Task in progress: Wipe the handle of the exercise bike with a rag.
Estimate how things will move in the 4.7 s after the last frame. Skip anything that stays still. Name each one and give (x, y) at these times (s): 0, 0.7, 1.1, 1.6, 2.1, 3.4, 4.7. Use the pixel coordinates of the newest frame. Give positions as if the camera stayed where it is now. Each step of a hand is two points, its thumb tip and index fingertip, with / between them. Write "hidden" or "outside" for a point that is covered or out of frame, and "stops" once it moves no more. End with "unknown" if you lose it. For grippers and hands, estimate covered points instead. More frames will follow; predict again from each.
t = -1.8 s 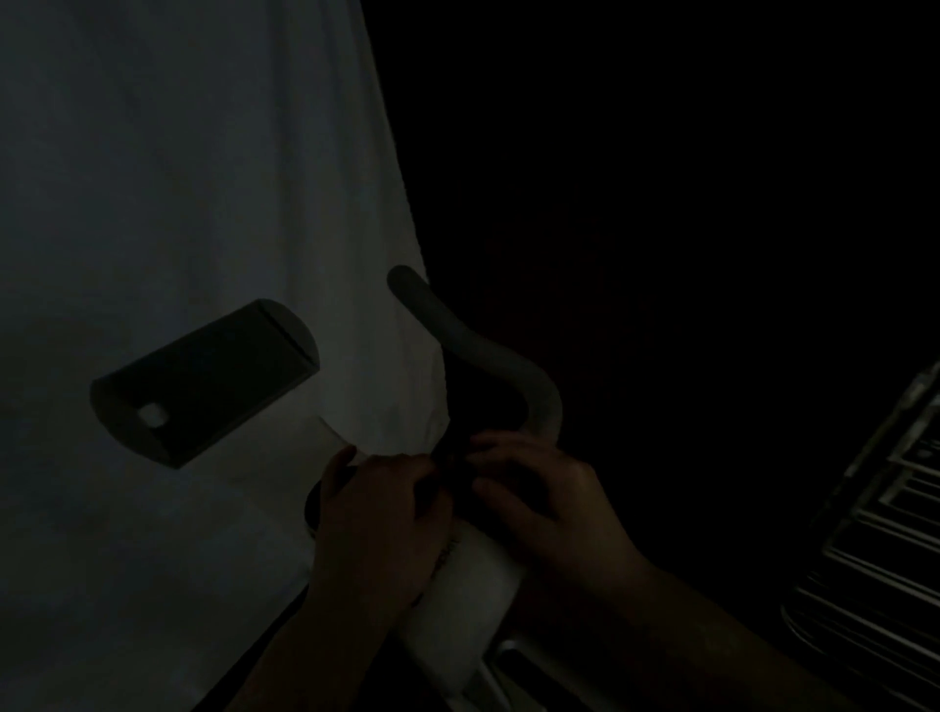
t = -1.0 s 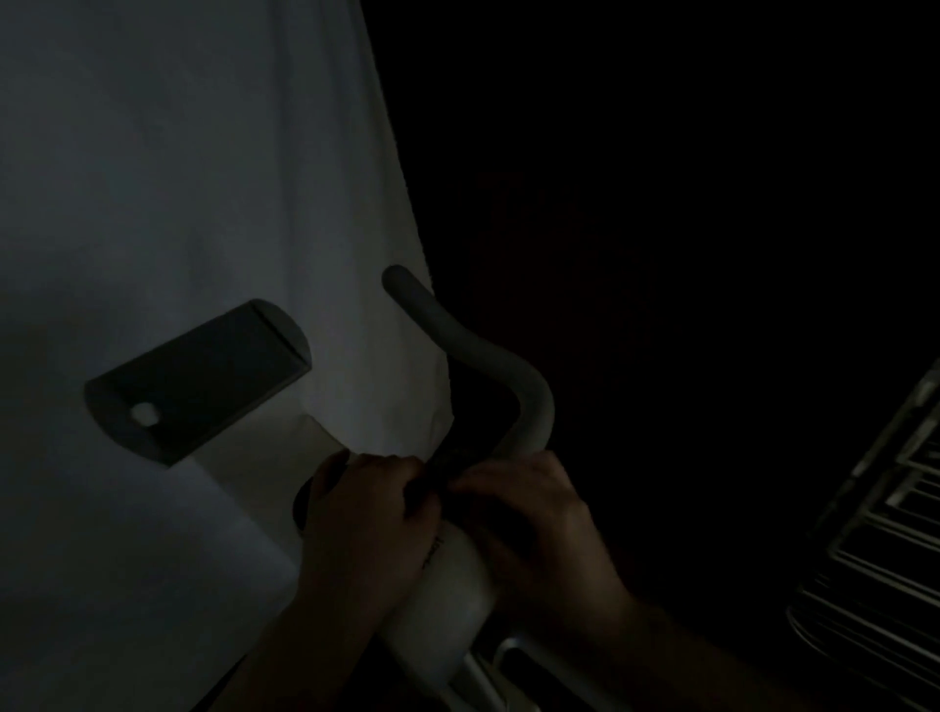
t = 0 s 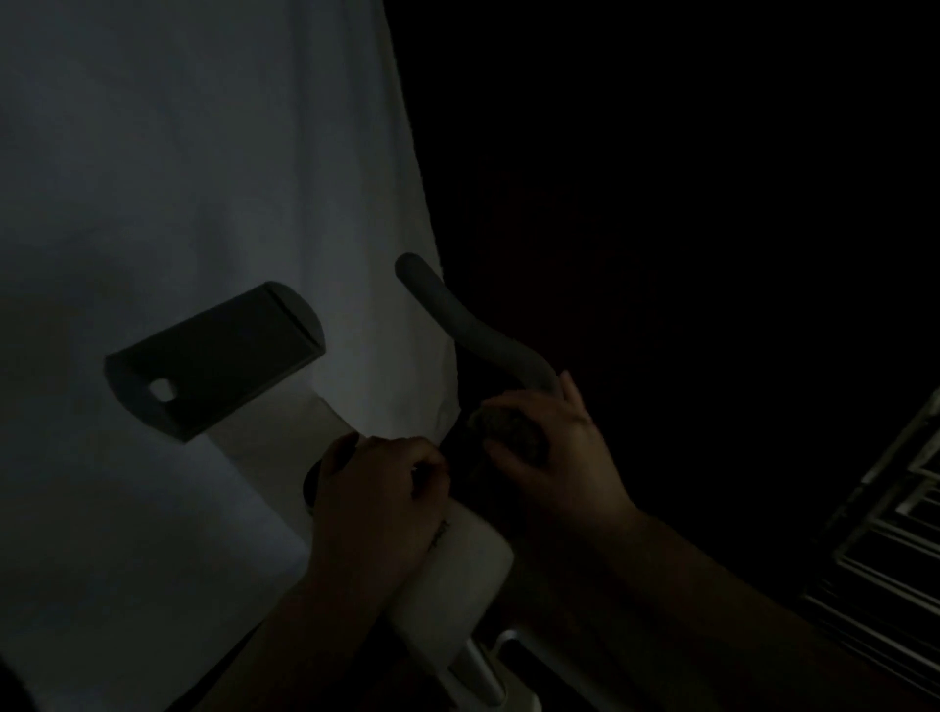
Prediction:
dark gray rag: (507, 436) (515, 461) (561, 403) (570, 403) (570, 398) (536, 392) (510, 345)
left hand: (445, 452)/(454, 464) (451, 462)/(456, 472) (512, 440)/(511, 442) (507, 425)/(524, 423) (506, 427)/(521, 419) (512, 422)/(521, 415) (511, 421)/(518, 412)
right hand: (482, 447)/(475, 413) (492, 465)/(496, 414) (548, 405)/(581, 369) (549, 397)/(587, 371) (549, 384)/(560, 375) (510, 404)/(535, 351) (489, 349)/(525, 318)

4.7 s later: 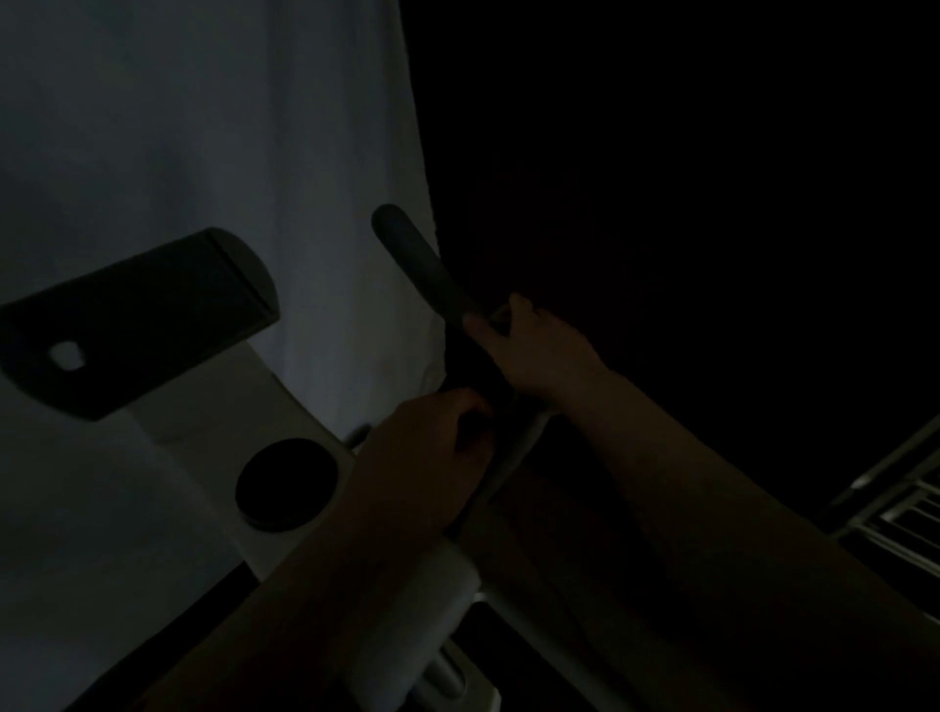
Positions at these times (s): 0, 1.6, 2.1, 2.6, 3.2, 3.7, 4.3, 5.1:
dark gray rag: (499, 323) hidden (550, 367) (540, 342) (547, 350) (519, 381) (526, 339) (428, 311)
left hand: (492, 417)/(502, 406) (487, 415)/(502, 413) (479, 421)/(495, 421) (482, 416)/(495, 417) (478, 417)/(490, 414) (484, 412)/(499, 407) (477, 412)/(488, 417) (477, 399)/(497, 382)

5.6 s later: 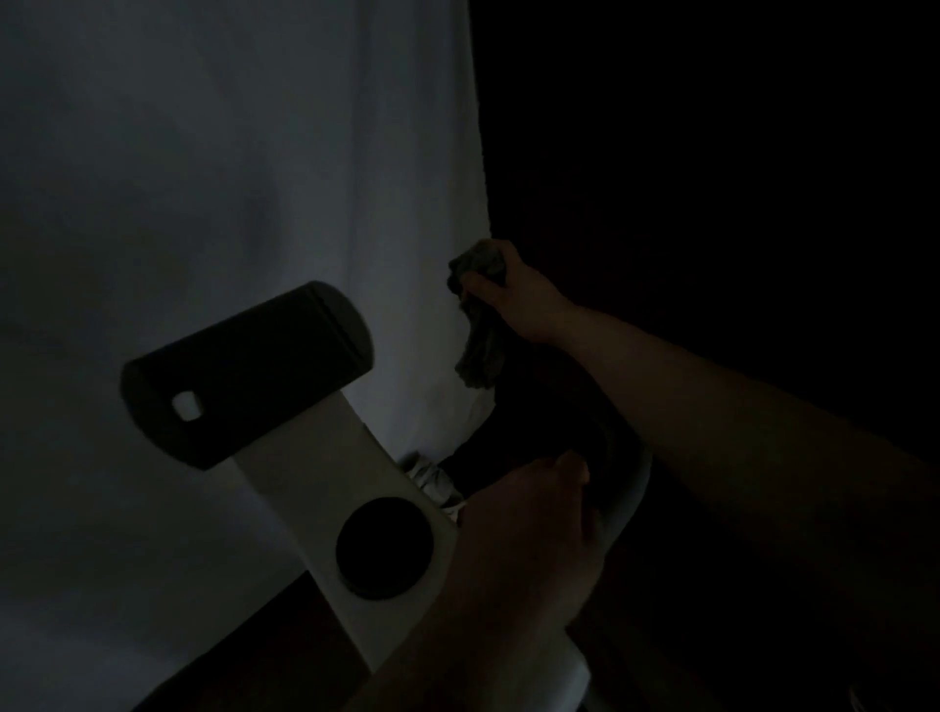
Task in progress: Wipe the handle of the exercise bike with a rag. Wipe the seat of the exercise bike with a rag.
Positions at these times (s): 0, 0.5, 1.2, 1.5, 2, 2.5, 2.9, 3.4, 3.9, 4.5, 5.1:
dark gray rag: (480, 308) (525, 362) (579, 487) (527, 545) outside outside hidden hidden hidden hidden hidden
right hand: (465, 275)/(482, 246) (551, 329)/(547, 313) (569, 505)/(587, 455) (517, 561)/(537, 524) outside outside unknown

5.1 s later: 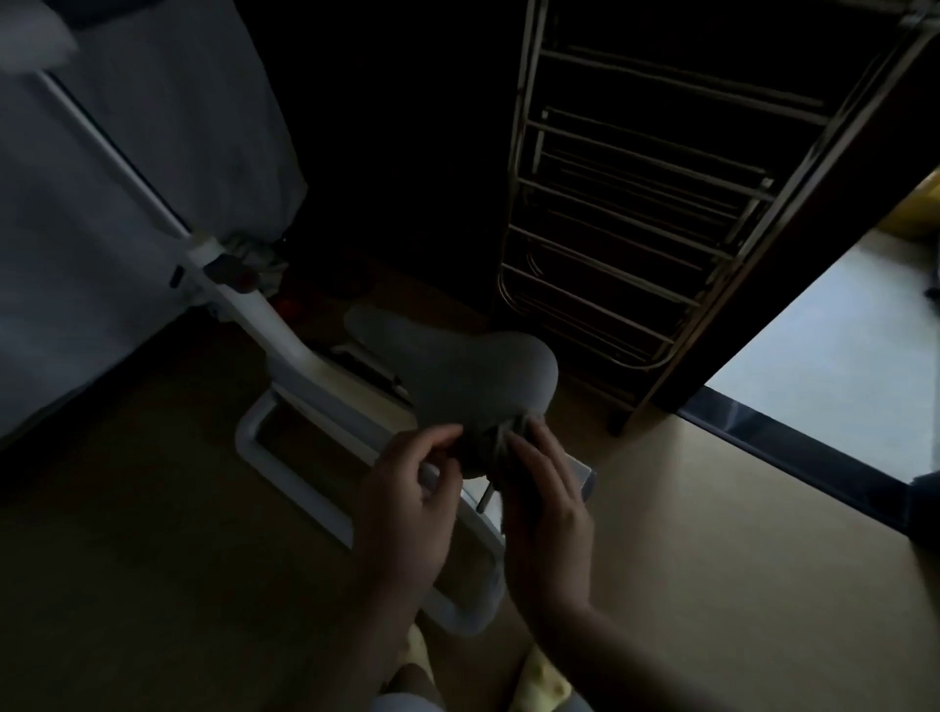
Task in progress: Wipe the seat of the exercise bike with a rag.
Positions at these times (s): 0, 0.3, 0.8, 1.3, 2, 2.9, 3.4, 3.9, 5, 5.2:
dark gray rag: (504, 452) (516, 433) (473, 433) (507, 400) (521, 342) (504, 396) (478, 443) (442, 439) (508, 435) (535, 388)
left hand: (457, 460)/(465, 422) (456, 449)/(474, 419) (450, 426)/(467, 416) (473, 406)/(481, 386) (500, 385)/(486, 389) (470, 422)/(464, 401) (428, 447)/(446, 418) (397, 427)/(419, 403) (458, 427)/(482, 409) (477, 413)/(494, 389)
right hand: (504, 472)/(511, 426) (499, 440)/(540, 394) (469, 440)/(481, 396) (513, 408)/(515, 376) (512, 347)/(495, 331) (504, 408)/(503, 367) (480, 438)/(490, 404) (435, 448)/(439, 407) (504, 430)/(532, 401) (537, 382)/(551, 357)

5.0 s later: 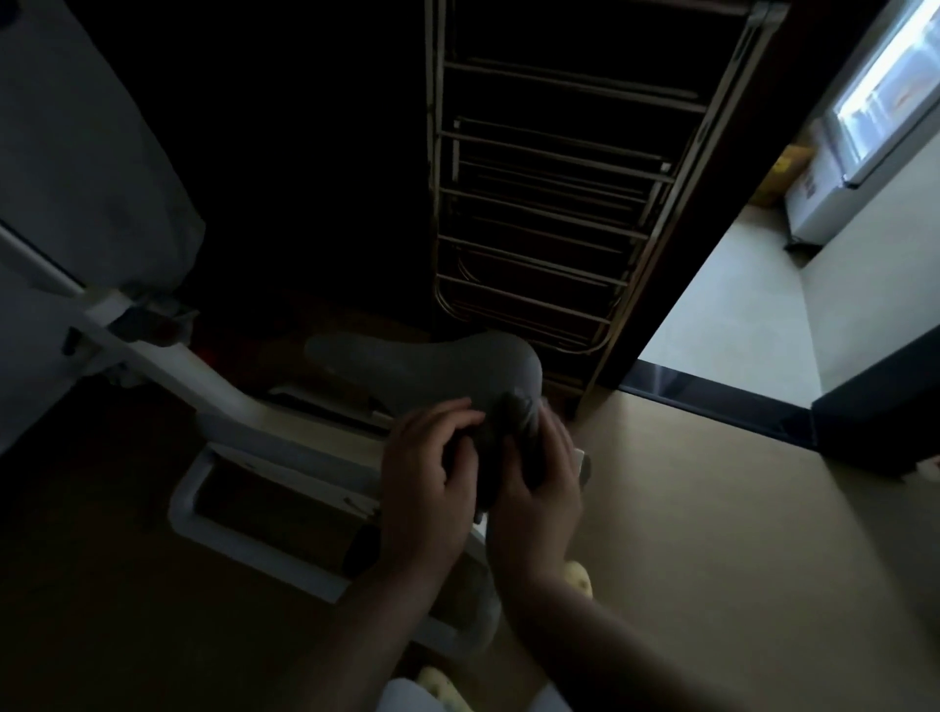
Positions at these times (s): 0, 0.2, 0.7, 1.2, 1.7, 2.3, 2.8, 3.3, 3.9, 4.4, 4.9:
dark gray rag: (514, 433) (525, 382) (508, 363) (492, 344) (479, 351) (479, 339) (450, 330) (492, 347) (495, 422) (478, 458) (483, 397)
left hand: (464, 435)/(483, 413) (480, 418)/(489, 390) (490, 380)/(476, 362) (494, 384)/(479, 371) (493, 380)/(481, 368) (488, 363)/(469, 366) (479, 361)/(465, 368) (499, 380)/(473, 365) (453, 453)/(441, 419) (440, 455)/(447, 425) (465, 446)/(464, 421)
right hand: (509, 429)/(529, 394) (527, 376)/(533, 349) (492, 359)/(482, 340) (478, 332)/(466, 316) (477, 337)/(458, 300) (465, 345)/(442, 333) (437, 342)/(413, 335) (479, 338)/(463, 323) (497, 421)/(470, 394) (475, 467)/(449, 447) (472, 391)/(453, 370)

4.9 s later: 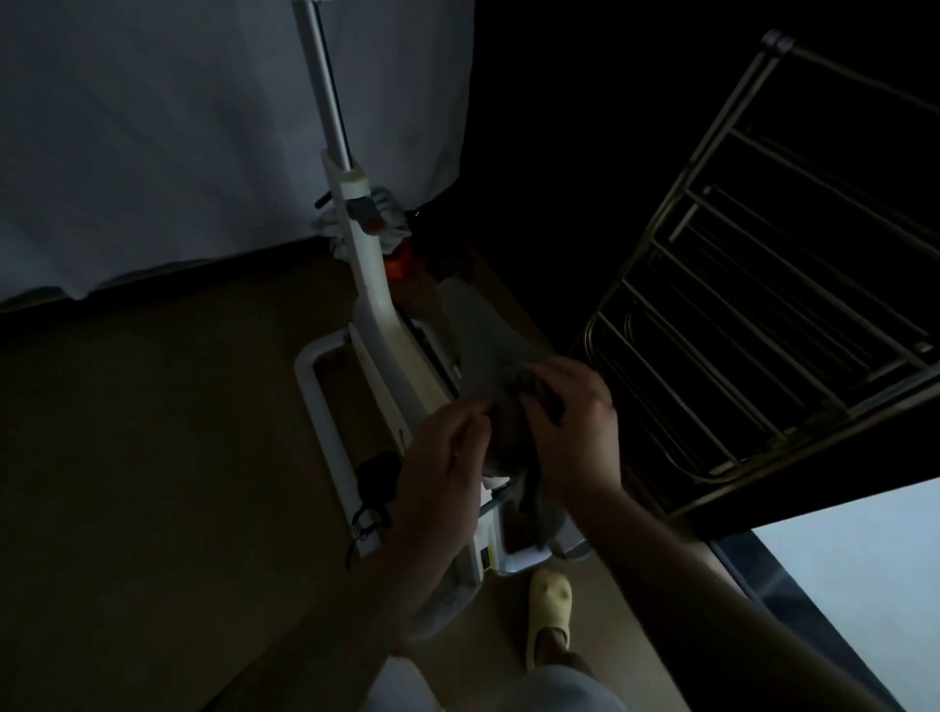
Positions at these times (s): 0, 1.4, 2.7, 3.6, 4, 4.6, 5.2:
dark gray rag: (535, 404) (527, 334) (548, 348) (535, 409) (535, 424) (556, 367) (576, 397)
left hand: (484, 420)/(501, 405) (513, 359)/(494, 346) (500, 367)/(489, 349) (473, 398)/(482, 375) (482, 403)/(496, 378) (535, 395)/(531, 371) (531, 385)/(521, 371)
right hand: (529, 393)/(526, 365) (518, 344)/(513, 296) (530, 352)/(517, 338) (521, 416)/(515, 385) (540, 429)/(541, 396) (560, 359)/(565, 327) (543, 335)/(529, 331)

